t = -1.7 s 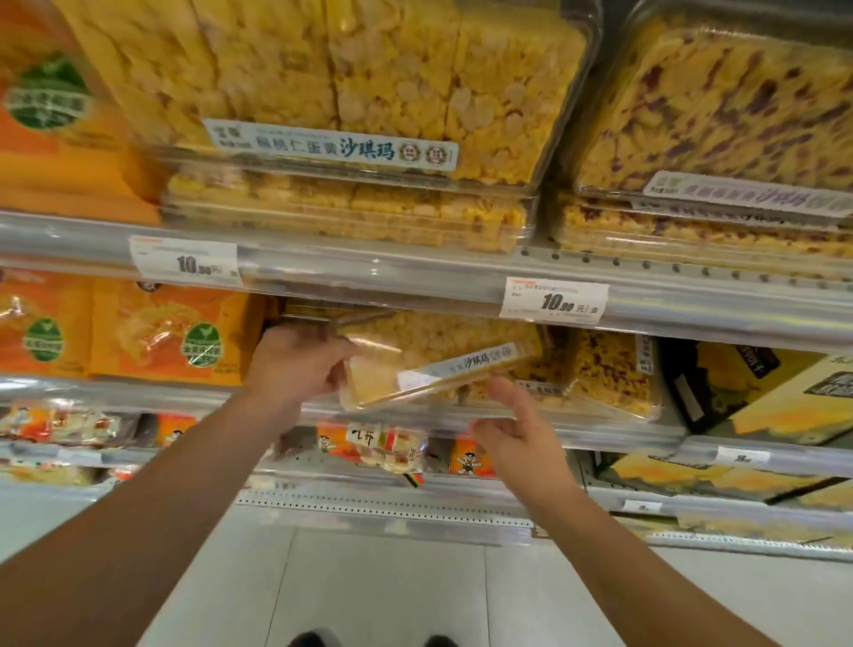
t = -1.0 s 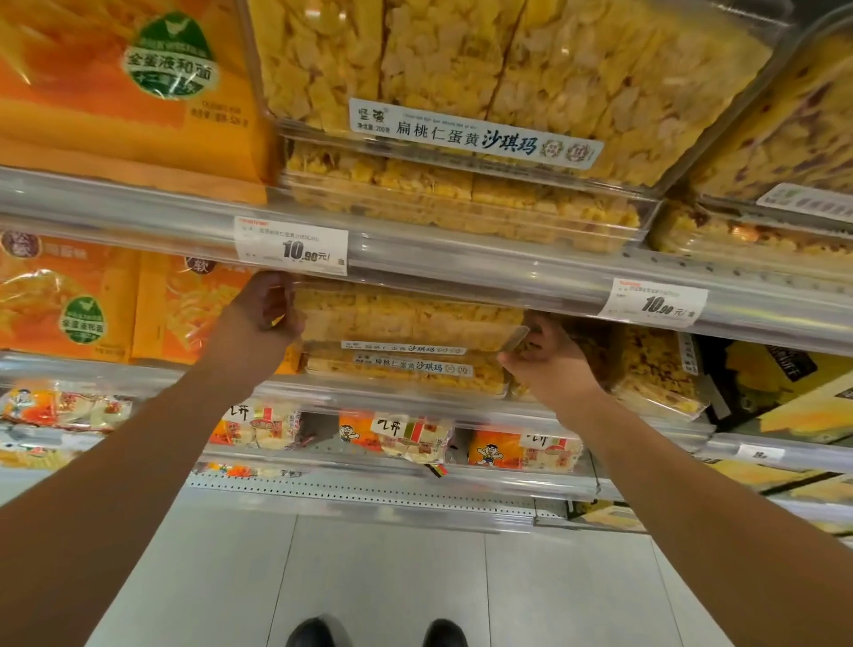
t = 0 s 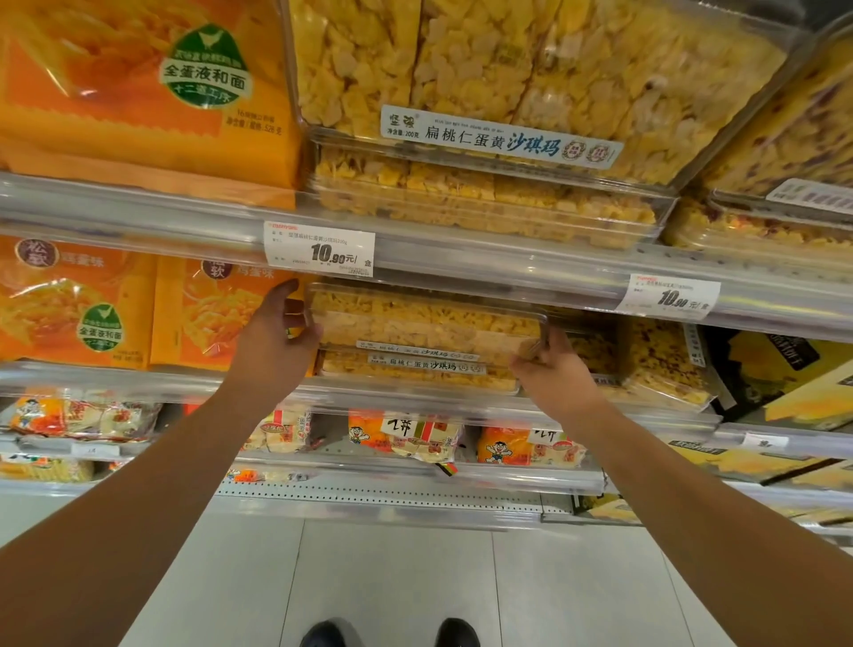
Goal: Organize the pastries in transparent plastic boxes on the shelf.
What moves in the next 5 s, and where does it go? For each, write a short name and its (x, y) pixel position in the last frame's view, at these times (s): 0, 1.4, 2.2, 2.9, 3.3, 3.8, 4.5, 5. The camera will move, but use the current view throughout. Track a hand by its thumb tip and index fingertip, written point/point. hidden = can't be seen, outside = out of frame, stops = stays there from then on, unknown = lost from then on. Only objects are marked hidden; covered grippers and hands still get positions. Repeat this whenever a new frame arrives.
clear box of almond sachima pastry: (426, 324) (455, 334) stops
clear box of cranberry sachima pastry: (664, 360) (664, 360) (624, 359) (628, 351) (633, 349) (621, 353) stops
left hand: (317, 323)/(303, 286) (638, 413)/(626, 398) (592, 385)/(559, 381) (585, 370)/(574, 346) (595, 369)/(565, 325) (591, 399)/(551, 345) (567, 416)/(524, 368) (571, 414)/(524, 370)
right hand: (510, 357)/(521, 333) (746, 413)/(738, 410) (703, 376)/(699, 372) (718, 375)/(712, 360) (704, 375)/(733, 346) (691, 383)/(696, 355) (691, 385)/(705, 372) (694, 387)/(701, 368)

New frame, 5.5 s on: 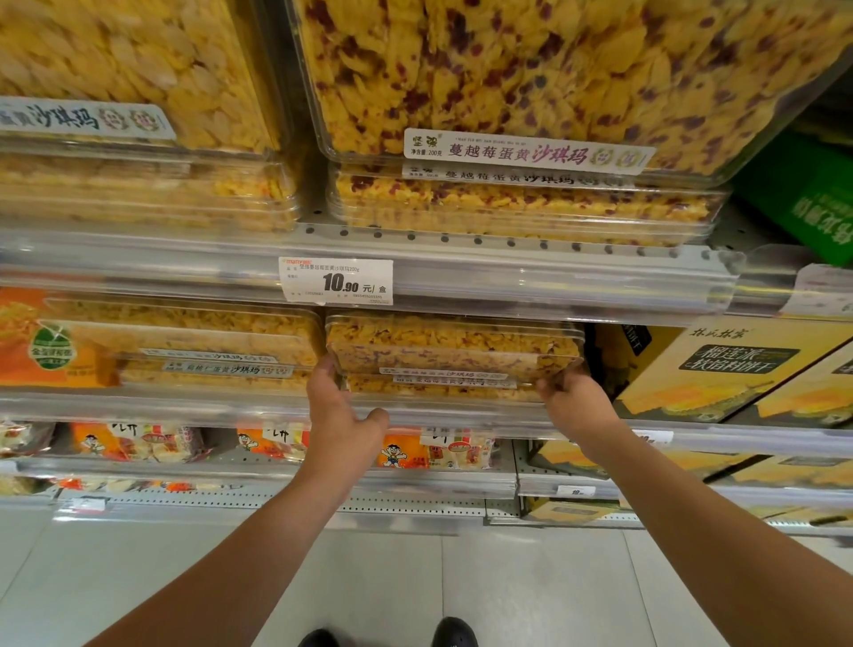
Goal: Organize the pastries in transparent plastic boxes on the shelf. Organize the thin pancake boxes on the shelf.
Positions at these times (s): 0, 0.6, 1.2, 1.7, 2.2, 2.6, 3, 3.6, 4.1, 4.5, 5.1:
clear box of cranberry sachima pastry: (453, 350) (454, 349) (424, 342) stops
slim black thin pancake box: (800, 193) (800, 193) (800, 193) (800, 193) (800, 193) (800, 193) (800, 193) (800, 193) (800, 193) (800, 193) (821, 194)
left hand: (380, 410)/(336, 348) (377, 426)/(349, 376) (696, 333)/(776, 262) (739, 334)/(741, 255) (767, 320)/(772, 224) outside unknown
right hand: (543, 379)/(542, 370) (535, 391)/(544, 368) outside outside outside outside unknown

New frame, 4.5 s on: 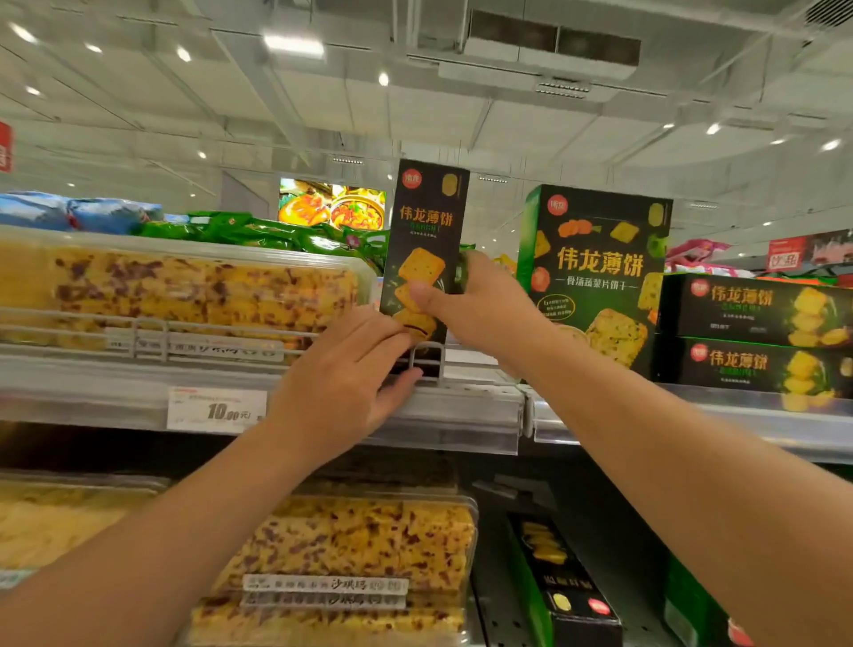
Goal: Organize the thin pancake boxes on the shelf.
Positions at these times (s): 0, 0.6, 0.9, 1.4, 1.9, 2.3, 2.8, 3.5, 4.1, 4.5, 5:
slim black thin pancake box: (560, 583) (560, 591) (583, 557) (598, 170) (510, 226) (487, 271) (485, 273) (495, 269) stops
large green and black thin pancake box: (593, 287) (593, 287) (593, 287) (593, 287) (593, 287) (593, 287) (593, 287) (609, 281) outside (742, 528) (622, 558)
left hand: (414, 359)/(405, 332) (472, 375)/(467, 333) (469, 373)/(464, 331) (452, 375)/(445, 344) (459, 375)/(455, 345) (460, 372)/(455, 340) (459, 375)/(454, 340) (457, 374)/(455, 335) (486, 377)/(467, 348) (546, 403)/(535, 366) (544, 395)/(529, 365)
right hand: (409, 281)/(439, 262) outside/(552, 568) (577, 625)/(588, 525) (665, 56)/(629, 53) (530, 144)/(523, 133) (486, 183)/(489, 200) (478, 181)/(486, 203) (597, 221)/(592, 190) outside/(852, 104) (781, 529)/(746, 388) (660, 566)/(659, 486)

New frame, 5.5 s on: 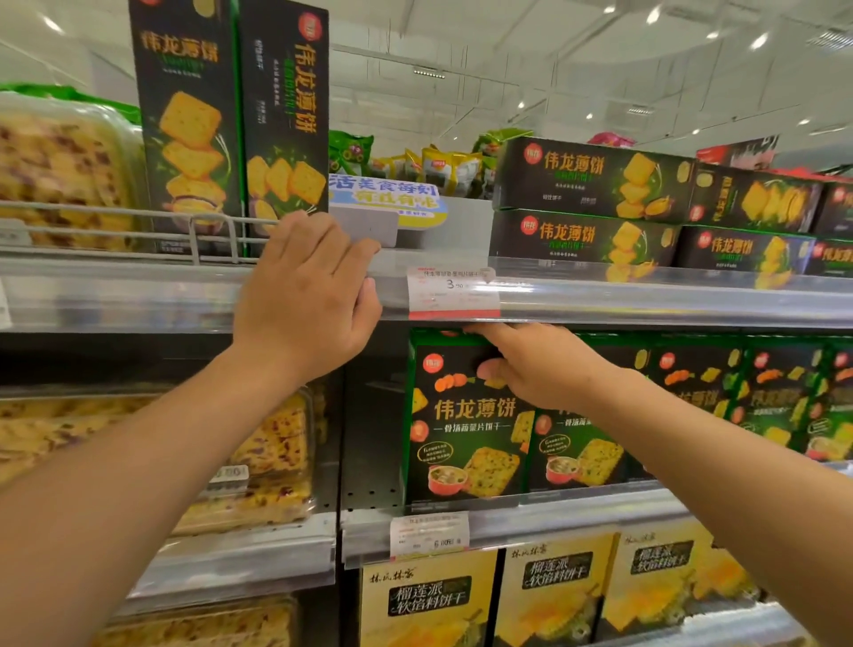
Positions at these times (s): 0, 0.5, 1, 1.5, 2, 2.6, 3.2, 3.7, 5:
slim black thin pancake box: (189, 123) (189, 123) (189, 123) (189, 123) (189, 123) (189, 123) (187, 112) outside (400, 150)
slim black thin pancake box: (285, 127) (285, 127) (285, 127) (302, 116) (373, 205) (372, 217) (282, 176) stops
left hand: (362, 272)/(353, 239) (362, 273)/(355, 237) (288, 280)/(294, 220) (283, 287)/(287, 229) (280, 285)/(286, 228) (281, 285)/(283, 233) (282, 285)/(280, 244) (292, 265)/(290, 212) (287, 234)/(285, 239)
right hand: (475, 362)/(458, 309) (474, 366)/(460, 312) (373, 230)/(352, 216) (315, 150)/(333, 97) (407, 215)/(369, 168) (414, 230)/(366, 193) (179, 144)/(253, 132) (215, 39)/(245, 0) (417, 146)/(389, 111)

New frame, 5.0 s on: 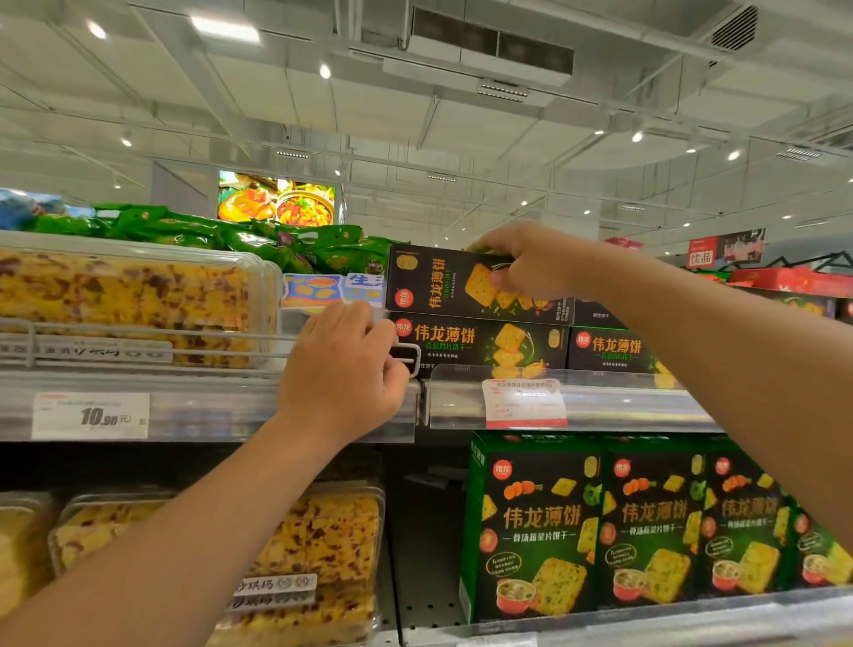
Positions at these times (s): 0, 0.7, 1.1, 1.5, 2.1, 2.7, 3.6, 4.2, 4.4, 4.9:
slim black thin pancake box: (480, 284) (574, 294) (574, 294) hidden hidden hidden hidden hidden hidden hidden
left hand: (388, 354)/(378, 355) (766, 467)/(762, 446) outside outside outside outside outside outside outside outside
right hand: (488, 277)/(462, 248) (756, 479)/(740, 402) outside outside outside outside outside outside outside outside

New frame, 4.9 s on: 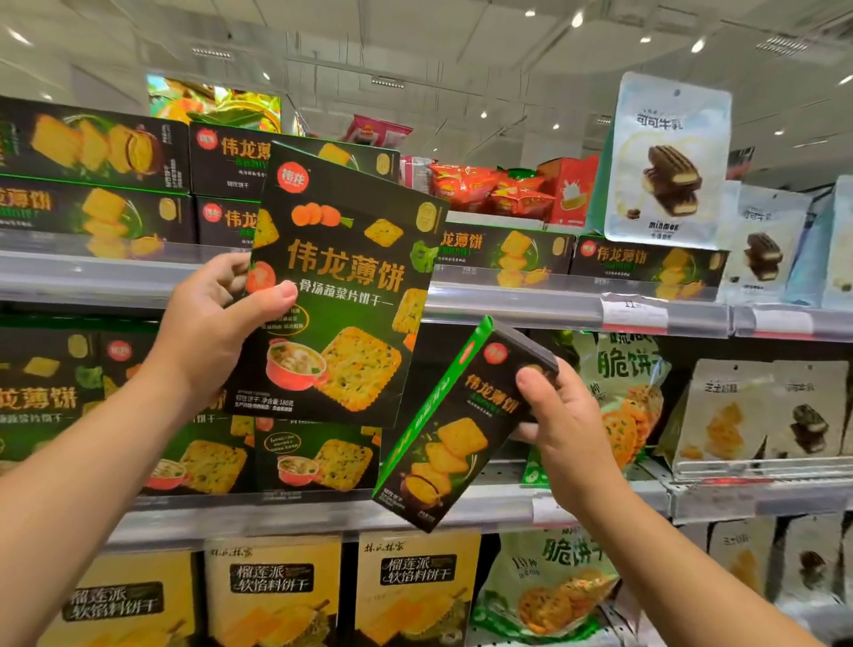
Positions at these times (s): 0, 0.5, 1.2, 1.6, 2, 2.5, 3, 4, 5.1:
large green and black thin pancake box: (339, 285) (328, 288) (297, 283) (310, 289) (314, 290) (369, 339) (495, 388) (441, 411) (517, 429)
slim black thin pancake box: (464, 424) (484, 421) (508, 167) (491, 200) (483, 198) (489, 194) stops
left hand: (295, 291)/(288, 264) (284, 284)/(282, 263) (267, 290)/(248, 245) (265, 288)/(266, 259) (274, 287)/(270, 261) (328, 328)/(333, 302) (351, 338)/(351, 290) (361, 343)/(353, 283) (639, 321)/(618, 297)
right hand: (520, 374)/(510, 355) (526, 363)/(515, 342) (442, 118)/(429, 109) (433, 170)/(437, 174) (429, 148)/(414, 135) (437, 336)/(440, 319) (530, 425)/(525, 364) (467, 410)/(467, 389) (712, 327)/(699, 290)

